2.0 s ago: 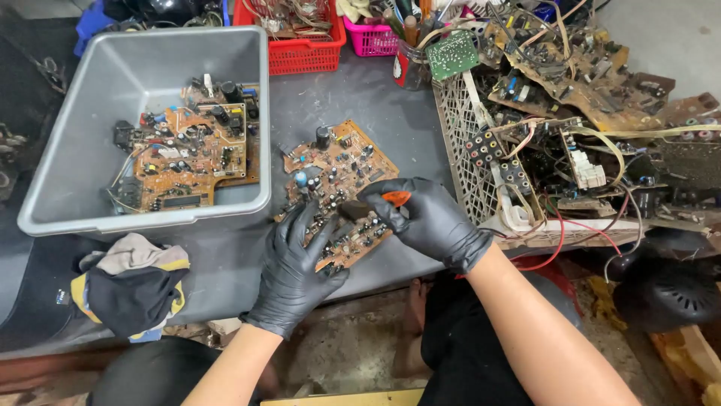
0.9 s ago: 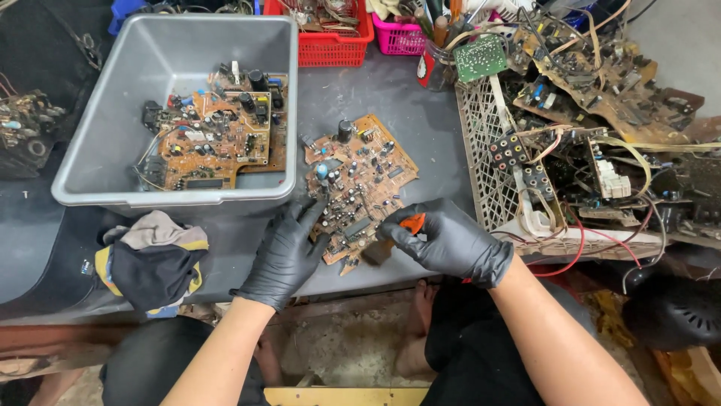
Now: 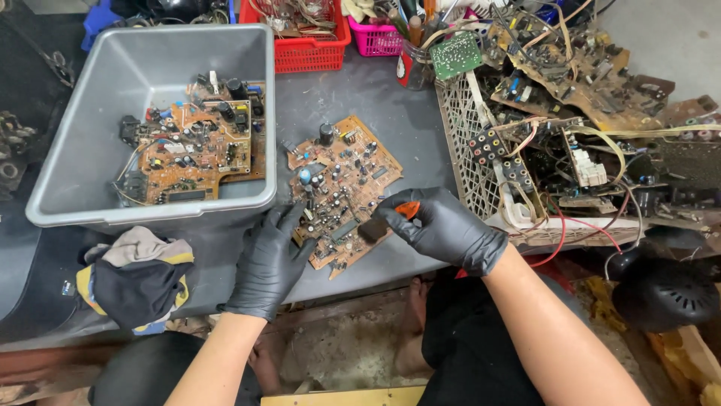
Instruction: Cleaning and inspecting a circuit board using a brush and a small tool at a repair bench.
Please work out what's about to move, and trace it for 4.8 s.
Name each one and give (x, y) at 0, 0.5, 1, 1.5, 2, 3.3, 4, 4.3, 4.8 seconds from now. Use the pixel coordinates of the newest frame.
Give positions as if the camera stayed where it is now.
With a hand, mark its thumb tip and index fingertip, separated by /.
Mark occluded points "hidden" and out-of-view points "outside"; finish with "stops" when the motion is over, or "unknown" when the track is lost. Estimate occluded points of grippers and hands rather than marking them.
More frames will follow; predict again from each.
paintbrush with orange handle: (390, 220) (408, 212) (418, 202) (418, 202) (364, 210) (349, 234) (353, 241) (357, 237) (399, 167)
left hand: (309, 244)/(302, 205) (310, 241)/(298, 203) (310, 240)/(294, 203) (295, 247)/(291, 207) (301, 250)/(295, 205) (301, 225)/(299, 212) (309, 230)/(310, 213) (307, 235)/(312, 218) (315, 233)/(313, 217)
right hand: (385, 210)/(381, 211) (397, 203)/(398, 206) (405, 185)/(415, 199) (408, 189)/(424, 202) (352, 215)/(347, 204) (335, 227)/(343, 238) (344, 235)/(348, 241) (345, 230)/(347, 232) (400, 155)/(398, 155)

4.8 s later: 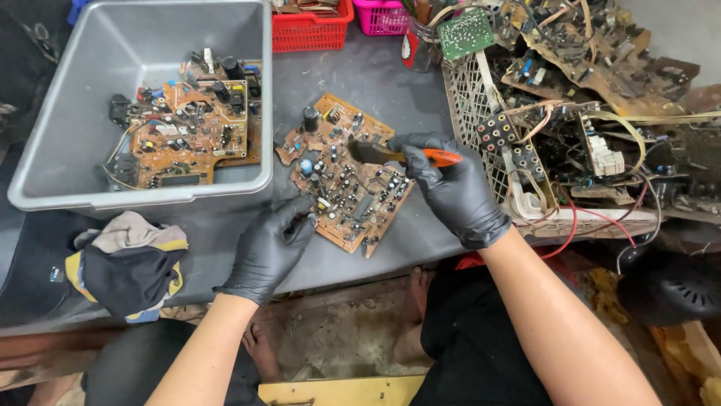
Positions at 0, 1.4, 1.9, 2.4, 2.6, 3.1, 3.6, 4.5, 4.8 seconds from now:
broken brown circuit board with green underside: (342, 175) (338, 177) (342, 173) (356, 157) (374, 134) (391, 119) (399, 120) (377, 71) (369, 96)
paintbrush with orange handle: (403, 156) (393, 184) (413, 172) (436, 116) (447, 114) (453, 99) (455, 100) (533, 87) (544, 86)
left hand: (315, 224)/(313, 207) (315, 223)/(316, 208) (312, 218)/(319, 201) (324, 160)/(336, 146) (348, 105)/(355, 94) (380, 52)/(382, 62) (368, 89)/(371, 103) outside outside
right hand: (405, 143)/(402, 143) (391, 179)/(390, 178) (408, 152)/(407, 169) (444, 121)/(433, 102) (458, 116)/(448, 100) (436, 129)/(440, 117) (439, 130)/(443, 117) (500, 136)/(513, 111) (517, 142)/(521, 109)

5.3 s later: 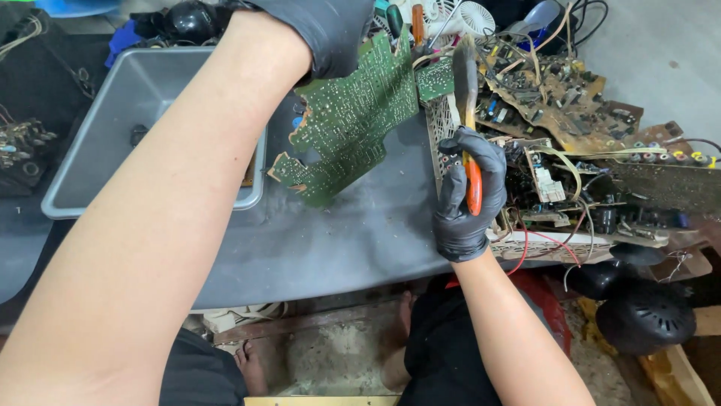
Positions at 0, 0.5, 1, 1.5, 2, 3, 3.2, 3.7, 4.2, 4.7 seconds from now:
broken brown circuit board with green underside: (347, 118) (352, 127) (368, 148) (364, 154) (362, 150) (359, 148) (358, 146) (349, 136) (351, 120) (346, 123)
paintbrush with orange handle: (470, 126) (463, 122) (467, 96) (471, 101) (464, 99) (461, 95) (457, 92) (452, 89) (462, 76) (442, 81)
left hand: (332, 67)/(327, 68) (367, 47)/(362, 50) (387, 97)/(378, 106) (380, 107)/(372, 113) (293, 129)/(289, 110) (278, 147)/(280, 144) (277, 147)/(283, 141) (271, 133)/(276, 124) (267, 114)/(272, 104) (272, 117)/(279, 110)
right hand: (460, 169)/(463, 141) (463, 163)/(462, 133) (445, 128)/(451, 112) (453, 114)/(472, 100) (446, 112)/(465, 97) (446, 100)/(463, 90) (449, 98)/(463, 89) (441, 94)/(454, 88) (449, 82)/(465, 77) (434, 83)/(445, 77)

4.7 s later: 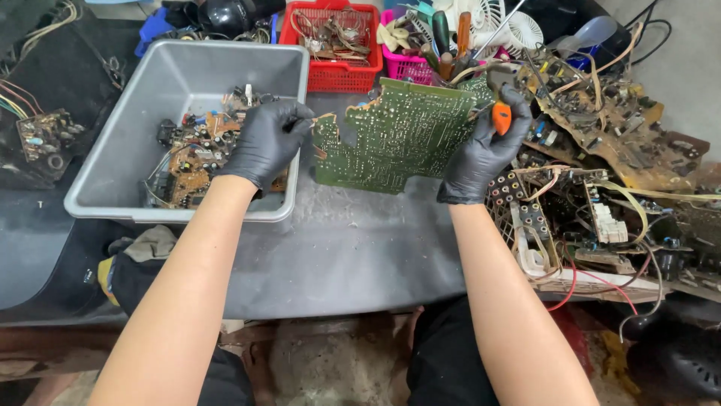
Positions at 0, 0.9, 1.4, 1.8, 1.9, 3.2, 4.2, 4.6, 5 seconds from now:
broken brown circuit board with green underside: (391, 135) (399, 133) (394, 155) (378, 198) (374, 204) (358, 215) stops
paintbrush with orange handle: (502, 99) (508, 94) (484, 129) (438, 198) (425, 209) (392, 224) (417, 201) (401, 206) (419, 217)
left hand: (311, 123)/(319, 116) (333, 115)/(341, 110) (323, 122)/(335, 102) (336, 244)/(342, 265) (337, 257)/(343, 261) (329, 256)/(331, 266) (314, 259)/(320, 263) stops
right hand: (492, 100)/(507, 95) (466, 126)/(489, 123) (423, 180)/(462, 168) (407, 251)/(413, 230) (401, 265)/(399, 248) (396, 216)/(395, 216) (416, 194)/(415, 191) (407, 206)/(403, 198) (417, 211)/(416, 208)

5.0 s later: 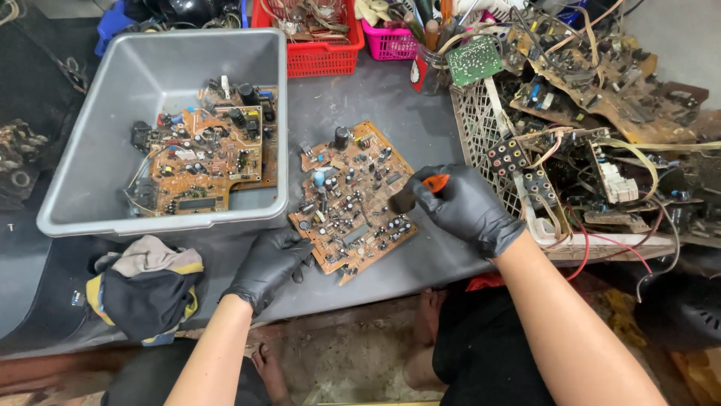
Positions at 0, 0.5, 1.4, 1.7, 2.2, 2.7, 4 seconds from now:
paintbrush with orange handle: (418, 192) (425, 174) (408, 177) (416, 173) (415, 163) (407, 173) (411, 187)
right hand: (416, 185)/(414, 182) (421, 167)/(424, 165) (403, 171)/(404, 174) (415, 166)/(419, 167) (412, 155)/(411, 159) (407, 162)/(406, 167) (413, 174)/(421, 183)

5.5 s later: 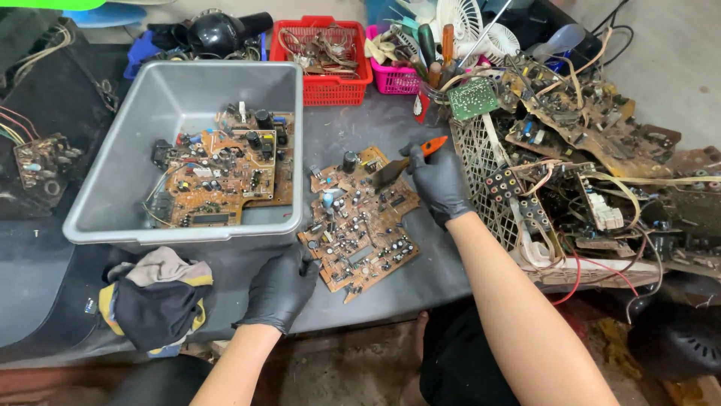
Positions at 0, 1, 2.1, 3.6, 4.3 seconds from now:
paintbrush with orange handle: (408, 161) (409, 142) (418, 156) (410, 184) (410, 184)
left hand: (314, 268)/(310, 265) (313, 268)/(311, 262) (316, 268)/(317, 270) (343, 268)/(345, 266) (343, 269)/(343, 268)
right hand: (415, 145)/(408, 153) (407, 136)/(408, 142) (413, 160)/(413, 148) (323, 180)/(321, 177) (330, 181)/(326, 177)

